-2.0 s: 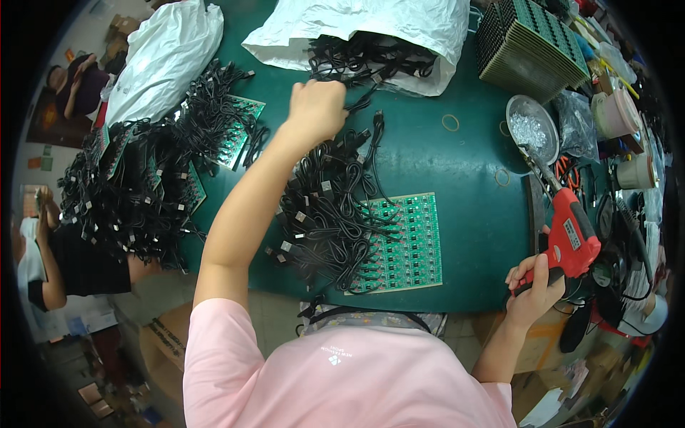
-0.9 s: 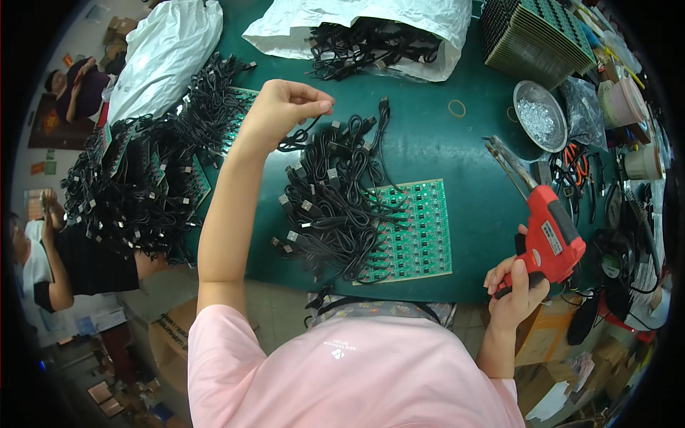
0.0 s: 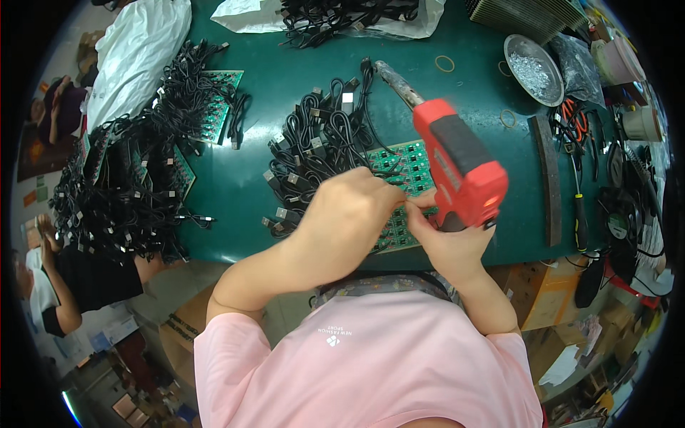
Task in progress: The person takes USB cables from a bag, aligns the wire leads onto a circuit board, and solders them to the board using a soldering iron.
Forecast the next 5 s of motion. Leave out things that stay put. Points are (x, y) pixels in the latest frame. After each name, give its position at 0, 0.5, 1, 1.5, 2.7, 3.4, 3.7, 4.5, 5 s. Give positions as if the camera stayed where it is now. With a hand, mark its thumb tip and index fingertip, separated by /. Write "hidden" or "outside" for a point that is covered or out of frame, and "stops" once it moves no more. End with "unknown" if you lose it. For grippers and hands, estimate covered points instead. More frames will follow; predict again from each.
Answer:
red soldering gun: (455, 155) (469, 144) (541, 224) (512, 258) (521, 261) (512, 270) (502, 275) (505, 275) (522, 255)
black USB cable: (337, 139) (340, 142) (337, 149) (339, 149) (339, 149) (345, 144) (360, 135) (365, 134) (368, 153)
left hand: (394, 206)/(399, 198) (393, 199)/(394, 186) (402, 201)/(406, 191) (398, 202)/(402, 193) (400, 201)/(403, 193) (391, 206)/(404, 200) (389, 210)/(404, 203) (394, 212)/(404, 203) (391, 225)/(403, 203)
right hand: (412, 204)/(423, 193) (415, 199)/(432, 173) (516, 262)/(512, 230) (497, 296)/(487, 268) (502, 299)/(496, 264) (495, 304)/(486, 272) (482, 311)/(478, 279) (484, 311)/(478, 283) (502, 290)/(496, 256)

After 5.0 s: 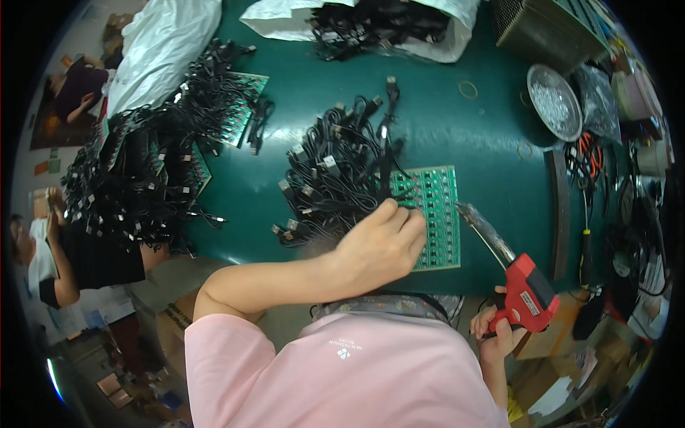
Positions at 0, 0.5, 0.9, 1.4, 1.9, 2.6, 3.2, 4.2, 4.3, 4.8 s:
red soldering gun: (526, 287) (536, 277) (538, 271) (551, 262) (557, 259) (532, 204) (514, 195) (501, 202) (500, 203) (516, 214)
black USB cable: hidden (332, 36) (340, 35) (330, 33) (306, 42) (356, 177) (363, 196) (366, 202) (366, 202) (374, 203)
black USB cable: hidden hidden hidden hidden (331, 47) (341, 84) stops
left hand: (401, 245)/(415, 225) (319, 42)/(317, 34) (311, 18)/(319, 12) (331, 32)/(338, 24) outside (424, 224)/(444, 209) (431, 247)/(444, 239) (423, 259)/(433, 249) (423, 259)/(433, 249) (426, 268)/(430, 260)
right hand: (502, 320)/(500, 285) (514, 307)/(513, 275) (515, 302)/(516, 269) (526, 294)/(526, 261) (529, 290)/(533, 258) (474, 249)/(495, 216) (460, 250)/(471, 230) (449, 253)/(458, 242) (449, 254)/(458, 241) (443, 260)/(469, 219)

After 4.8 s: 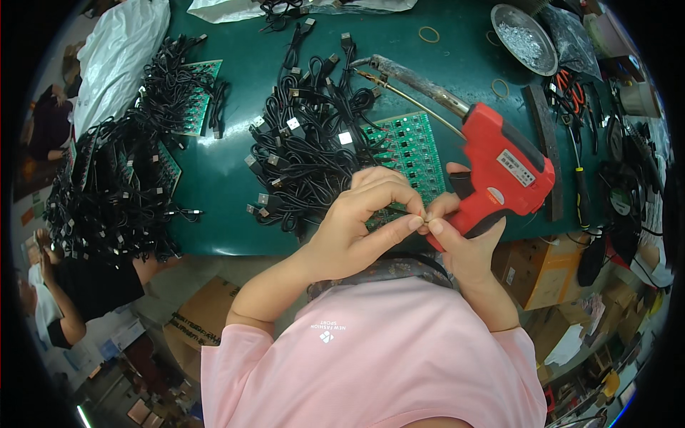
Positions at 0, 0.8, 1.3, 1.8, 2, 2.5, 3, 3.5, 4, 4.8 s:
red soldering gun: (501, 153) (528, 247) (513, 249) (511, 247) (526, 254) (511, 251) (522, 253) (523, 247) (523, 243) (510, 261)
black USB cable: (345, 163) (350, 124) (349, 126) (348, 124) (347, 125) (347, 125) (347, 124) (349, 125) (351, 126) (353, 116)
left hand: (412, 223)/(415, 213) (392, 186)/(393, 179) stops
right hand: (430, 212)/(450, 165) (514, 281)/(498, 249) (496, 287)/(487, 260) (498, 285)/(490, 261) (504, 293)/(496, 255) (496, 287)/(488, 257) (503, 288)/(494, 255) (505, 285)/(498, 247) (502, 283)/(497, 245) (489, 301)/(486, 266)

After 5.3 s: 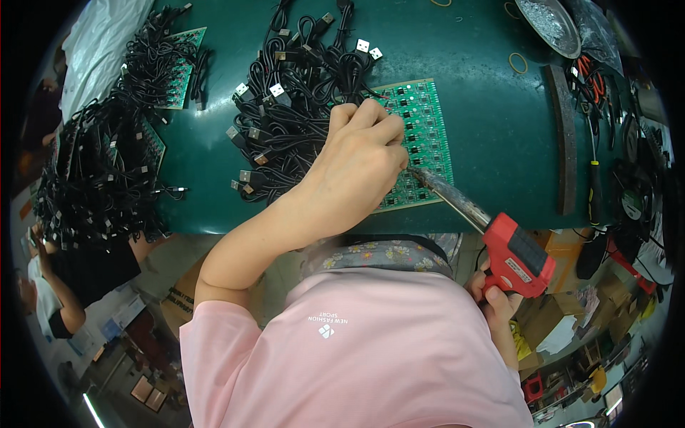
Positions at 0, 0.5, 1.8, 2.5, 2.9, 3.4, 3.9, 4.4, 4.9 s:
red soldering gun: (513, 249) (528, 253) (621, 105) (588, 141) (584, 153) (534, 138) (518, 156) (488, 167) (532, 249)
black USB cable: (280, 16) (280, 16) (280, 16) (270, 9) (228, 9) (353, 154) (324, 172) (312, 217) (310, 214)
left hand: (398, 168)/(400, 164) (396, 167)/(395, 164) (397, 173)/(399, 167) (256, 41)/(266, 29) (203, 40)/(219, 22) (380, 188)/(397, 175) (421, 207)/(430, 195) (408, 211)/(409, 198) (394, 180)/(394, 174)
right hand: (489, 287)/(485, 261) (501, 293)/(497, 250) (611, 138)/(604, 119) (564, 179)/(560, 149) (553, 189)/(546, 161) (447, 188)/(488, 142) (444, 202)/(458, 188) (433, 212)/(439, 203) (504, 292)/(506, 247)

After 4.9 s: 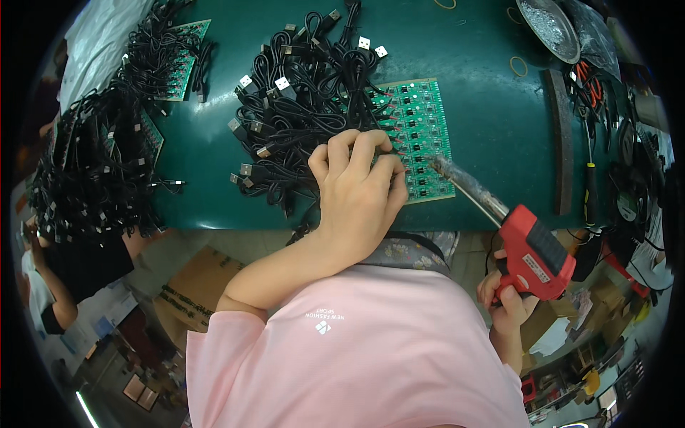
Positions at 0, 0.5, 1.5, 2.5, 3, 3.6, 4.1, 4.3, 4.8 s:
red soldering gun: (530, 247) (519, 247) (527, 249) (511, 257) (521, 255) (509, 258) (508, 259) (503, 258) (608, 196)
black USB cable: (310, 209) (311, 210) (310, 201) (331, 235) (330, 234) (330, 236) (327, 238) (327, 238) (337, 233)
left hand: (395, 177)/(396, 170) (395, 175)/(394, 170) (394, 179)/(399, 170) (392, 186)/(405, 173) (387, 188)/(402, 174) (382, 195)/(398, 178) stops
right hand: (503, 289)/(504, 246) (496, 289)/(494, 255) (503, 288)/(498, 249) (485, 295)/(486, 265) (491, 296)/(491, 257) (483, 297)/(486, 268) (483, 299)/(483, 276) (478, 298)/(480, 270) (571, 225)/(580, 192)

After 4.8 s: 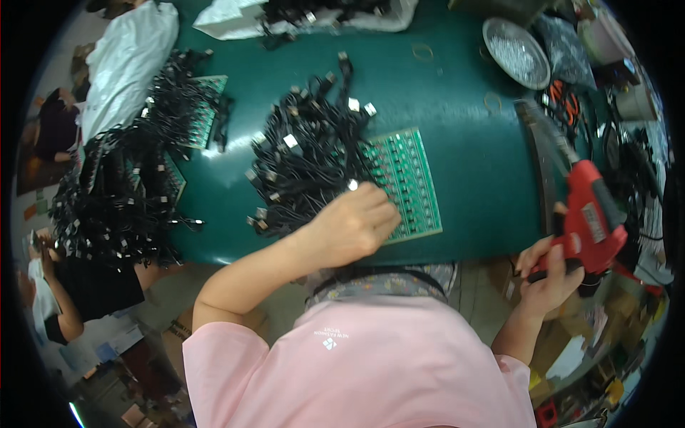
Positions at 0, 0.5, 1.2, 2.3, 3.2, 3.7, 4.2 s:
red soldering gun: (588, 205) (569, 167) (552, 168) (480, 184) (467, 199) (524, 272) (504, 280)
black USB cable: hidden (272, 29) (269, 9) (333, 191) (349, 191) (334, 180) (331, 180)
left hand: (378, 230)/(391, 217) (336, 114)/(344, 92) (220, 23)/(221, 20) (410, 228)/(418, 217) (402, 234)/(404, 230) (391, 216)/(394, 215) (391, 220)/(391, 216)
right hand: (552, 240)/(561, 208) (545, 201)/(548, 174) (519, 210)/(525, 178) (425, 221)/(431, 218) (418, 231)/(420, 229) (507, 312)/(501, 277) (483, 321)/(483, 291)

